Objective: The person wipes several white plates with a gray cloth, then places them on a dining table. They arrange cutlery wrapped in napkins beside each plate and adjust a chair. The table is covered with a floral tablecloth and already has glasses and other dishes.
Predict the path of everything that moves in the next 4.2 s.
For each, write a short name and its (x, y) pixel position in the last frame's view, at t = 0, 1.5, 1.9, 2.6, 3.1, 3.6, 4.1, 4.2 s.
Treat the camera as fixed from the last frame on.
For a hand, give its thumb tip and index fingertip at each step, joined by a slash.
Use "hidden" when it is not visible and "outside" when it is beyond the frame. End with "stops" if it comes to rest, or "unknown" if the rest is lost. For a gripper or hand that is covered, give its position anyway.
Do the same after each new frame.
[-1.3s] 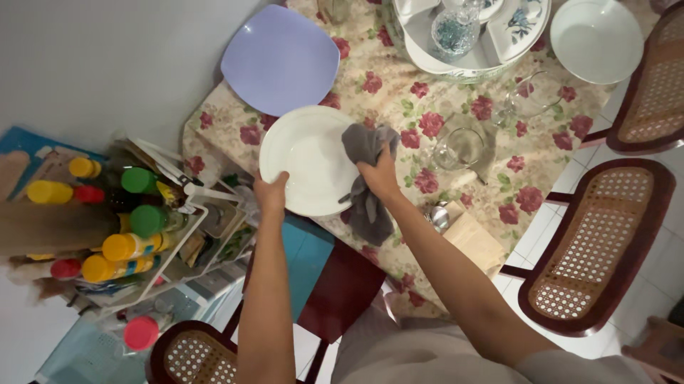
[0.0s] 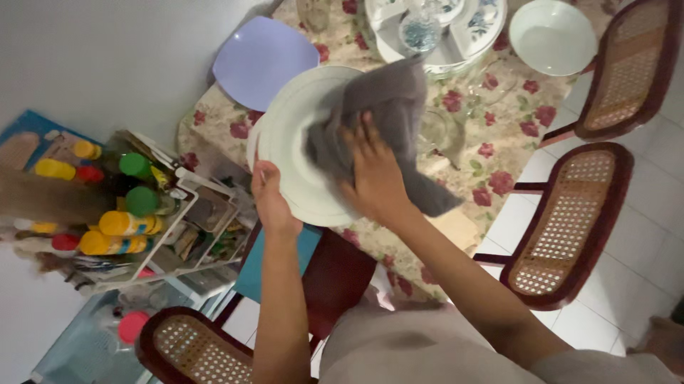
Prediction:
white deep plate: (326, 146) (638, 193) (600, 244) (662, 178) (592, 175) (621, 171) (584, 167) (577, 166)
gray cloth: (379, 128) (676, 207) (638, 196) outside (628, 210) (640, 211) (615, 199) (606, 197)
left hand: (262, 161)/(273, 144) (584, 206)/(551, 181) (590, 177)/(590, 158) (594, 183)/(568, 166) (537, 184)/(518, 184) (492, 149)/(485, 142) (465, 147)/(466, 139) (471, 152)/(470, 143)
right hand: (334, 178)/(345, 129) (668, 190)/(681, 163) (637, 203)/(635, 166) outside (620, 201)/(639, 184) (642, 197)/(664, 183) (613, 187)/(629, 170) (605, 183)/(620, 166)

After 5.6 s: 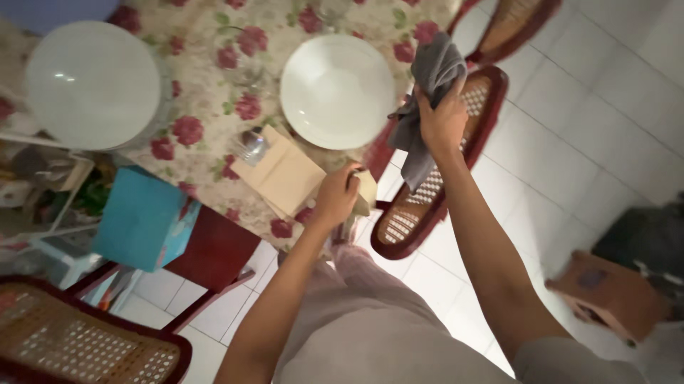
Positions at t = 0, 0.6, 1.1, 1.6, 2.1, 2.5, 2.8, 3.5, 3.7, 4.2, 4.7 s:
white deep plate: (93, 84) (93, 84) (93, 84) (93, 84) (93, 84) (107, 88) (97, 89) outside outside outside outside
stack of white plates: (98, 89) (98, 89) (98, 89) (98, 89) (98, 89) (109, 92) (99, 93) outside outside outside outside
gray cloth: (427, 101) (383, 175) (333, 196) (343, 188) (206, 151) (172, 92) (166, 93) outside outside stops
olive-beige rag: (363, 192) (346, 212) hidden hidden hidden hidden hidden hidden hidden hidden hidden
stack of napkin-wrapped cutlery: (278, 171) (278, 171) (279, 165) (292, 176) (302, 169) stops
left hand: (355, 177)/(359, 166) (334, 174)/(340, 173) (288, 179)/(261, 170) (302, 196)/(261, 184) (118, 146)/(95, 151) (82, 108)/(64, 104) (68, 115)/(43, 103) outside outside outside outside
right hand: (417, 92)/(464, 74) (372, 166)/(392, 137) (329, 189)/(325, 176) (337, 186)/(333, 163) (186, 140)/(200, 115) (148, 76)/(178, 48) (146, 78)/(168, 48) outside outside outside outside

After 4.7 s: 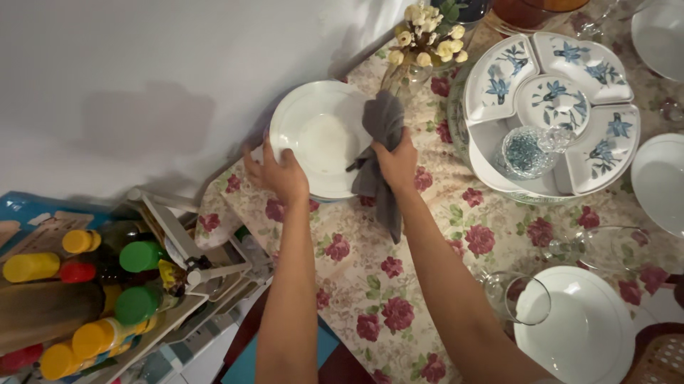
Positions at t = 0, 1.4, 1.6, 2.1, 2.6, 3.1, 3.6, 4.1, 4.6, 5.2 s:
white deep plate: (325, 139) outside outside outside outside outside outside outside (348, 348) (366, 340)
gray cloth: (382, 158) (409, 358) outside outside outside outside outside outside outside (422, 374)
left hand: (286, 154)/(269, 138) outside outside outside outside outside outside/(260, 383) outside/(292, 380) (292, 379)/(292, 345) outside/(359, 355)
right hand: (374, 142)/(396, 129) outside/(388, 345) outside outside outside/(503, 371) outside outside/(519, 360) outside/(484, 323) outside (420, 317)/(392, 295)

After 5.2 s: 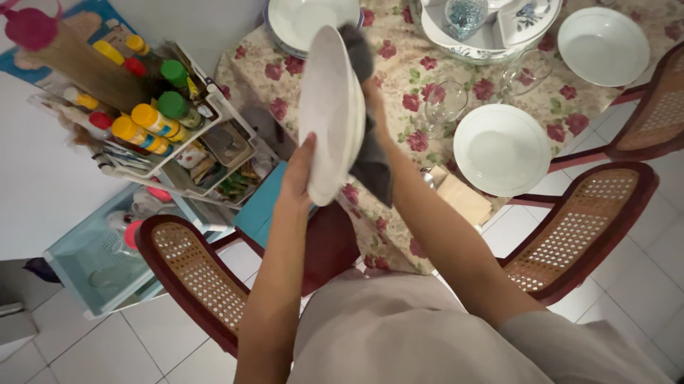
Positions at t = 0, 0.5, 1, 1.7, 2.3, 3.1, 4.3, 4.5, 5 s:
white deep plate: (329, 115) (300, 117) (352, 123) stops
gray cloth: (369, 139) (390, 152) (411, 171) (373, 155) (328, 201) (326, 232) (324, 249) stops
stack of napkin-wrapped cutlery: (460, 196) (460, 196) (460, 196) (460, 196) (460, 196) (460, 196) (441, 206) (442, 204) (436, 215)
left hand: (311, 136)/(326, 131) (269, 147)/(263, 145) (321, 134)/(310, 134) (322, 129)/(314, 130) (317, 175)/(309, 159) (332, 241)/(317, 225) (434, 218)/(415, 210) (439, 213)/(412, 210) (430, 216)/(417, 204)
right hand: (362, 79)/(345, 74) (402, 144)/(398, 145) (414, 158)/(416, 139) (371, 140)/(371, 123) (341, 185)/(338, 174) (469, 203)/(472, 191) (446, 203)/(463, 181) (445, 205)/(465, 184) (443, 216)/(448, 205)

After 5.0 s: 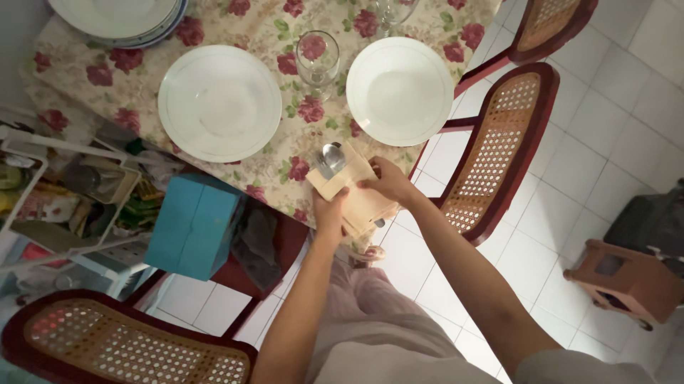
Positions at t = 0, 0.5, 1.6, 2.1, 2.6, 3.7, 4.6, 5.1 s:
stack of napkin-wrapped cutlery: (352, 189) (316, 197) (612, 196) outside outside outside outside outside
left hand: (347, 189)/(332, 178) (311, 192)/(304, 170) (588, 191)/(569, 170) (675, 128)/(648, 115) outside outside outside outside
right hand: (360, 185)/(365, 168) (326, 202)/(337, 179) (613, 186)/(620, 174) outside outside outside outside outside

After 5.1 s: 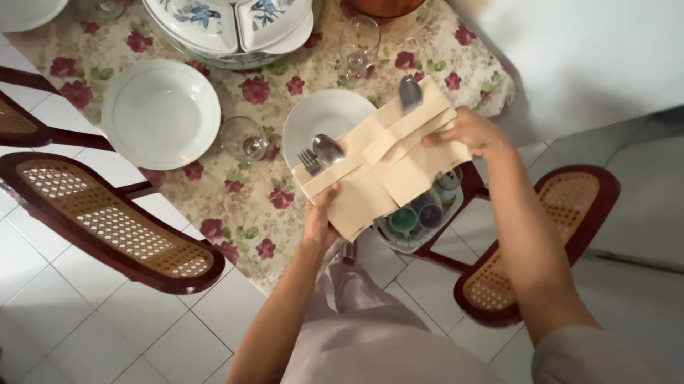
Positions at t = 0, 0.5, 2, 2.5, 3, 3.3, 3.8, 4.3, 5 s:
stack of napkin-wrapped cutlery: (351, 187) (343, 167) (353, 158) (350, 161) (349, 162) (351, 162) (350, 162) (344, 185) (239, 260)
napkin pouch with spoon and fork: (419, 133) (459, 69) (409, 107) (407, 107) (410, 121) (409, 118) (410, 114) (408, 107) (408, 107)
left hand: (336, 186)/(334, 177) (334, 165)/(331, 160) (346, 152)/(344, 148) (342, 154)/(339, 150) (342, 156)/(338, 152) (344, 157)/(340, 150) (343, 156)/(339, 150) (333, 181)/(336, 173) (225, 252)/(238, 238)
right hand: (428, 144)/(426, 127) (461, 76)/(463, 60) (392, 125)/(403, 115) (401, 103)/(403, 102) (390, 89)/(393, 83) (382, 88)/(383, 83) (392, 69)/(393, 61) (360, 156)/(368, 148) (227, 256)/(248, 237)

